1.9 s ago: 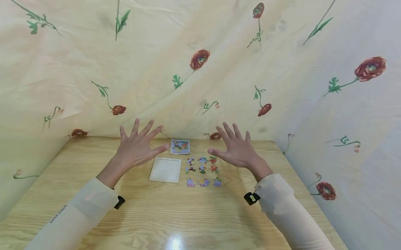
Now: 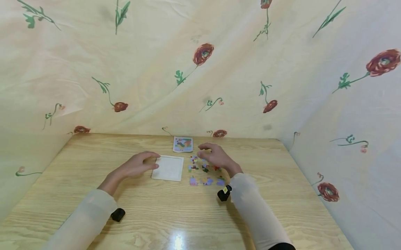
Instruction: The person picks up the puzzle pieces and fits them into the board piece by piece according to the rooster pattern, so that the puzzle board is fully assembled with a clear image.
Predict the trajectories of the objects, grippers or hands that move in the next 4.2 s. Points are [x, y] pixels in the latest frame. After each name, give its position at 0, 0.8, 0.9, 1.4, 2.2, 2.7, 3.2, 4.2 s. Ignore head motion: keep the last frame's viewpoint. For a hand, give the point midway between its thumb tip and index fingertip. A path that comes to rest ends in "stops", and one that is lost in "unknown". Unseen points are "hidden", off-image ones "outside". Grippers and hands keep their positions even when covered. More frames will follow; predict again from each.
rooster head corner puzzle piece: [194, 159] [193, 159] [193, 160] [193, 159] [174, 160] [166, 161] stops
right hand: [204, 150] [201, 159] [201, 159] [201, 159] [183, 159] [176, 161] stops

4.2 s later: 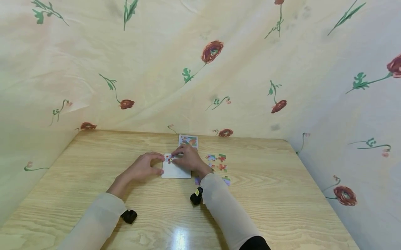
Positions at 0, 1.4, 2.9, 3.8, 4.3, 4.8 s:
blue sky puzzle piece: [212, 158] [212, 158] [203, 155] [181, 158] [176, 159] [176, 159]
right hand: [178, 159] [220, 158] [211, 156] [190, 159] [186, 160] [186, 159]

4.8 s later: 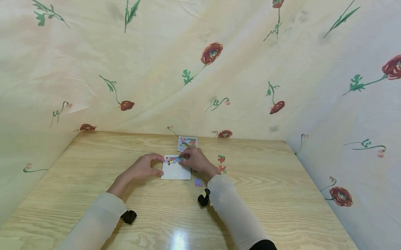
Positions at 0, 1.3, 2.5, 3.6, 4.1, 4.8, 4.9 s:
green and red corner puzzle piece: [222, 158] [222, 158] [222, 159] [221, 159] [214, 157] [195, 158] [193, 159]
right hand: [185, 160] [197, 156] [231, 158] [229, 159] [221, 158] [203, 159] [201, 159]

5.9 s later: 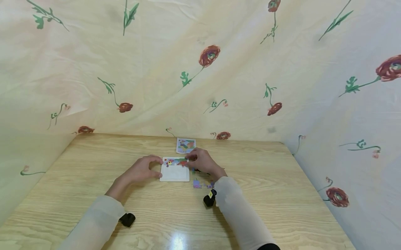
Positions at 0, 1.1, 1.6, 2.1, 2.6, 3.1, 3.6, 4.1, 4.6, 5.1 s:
rooster chest edge puzzle piece: [196, 171] [196, 171] [196, 171] [196, 171] [196, 171] [196, 171] [194, 169] [185, 166] [174, 168] [169, 169]
right hand: [191, 162] [190, 162] [188, 163] [200, 162] [204, 171] [204, 173] [202, 171] [193, 168] [183, 168] [178, 168]

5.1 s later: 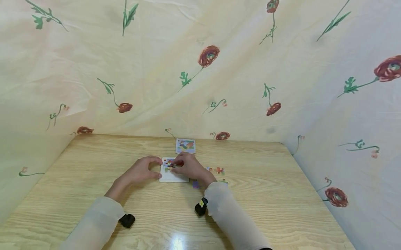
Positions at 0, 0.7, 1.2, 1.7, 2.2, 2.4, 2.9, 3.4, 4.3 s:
right hand: [178, 168] [176, 169] [174, 168] [172, 169] [172, 169] [174, 167] [197, 162] [216, 167] [218, 172]

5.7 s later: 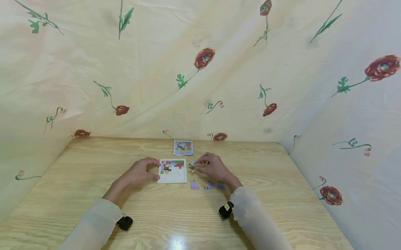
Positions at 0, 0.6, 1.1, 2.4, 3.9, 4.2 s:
green wing center puzzle piece: [192, 167] [178, 166] [174, 167] stops
right hand: [201, 168] [188, 167] [184, 167] [180, 169] [211, 164] [225, 167]

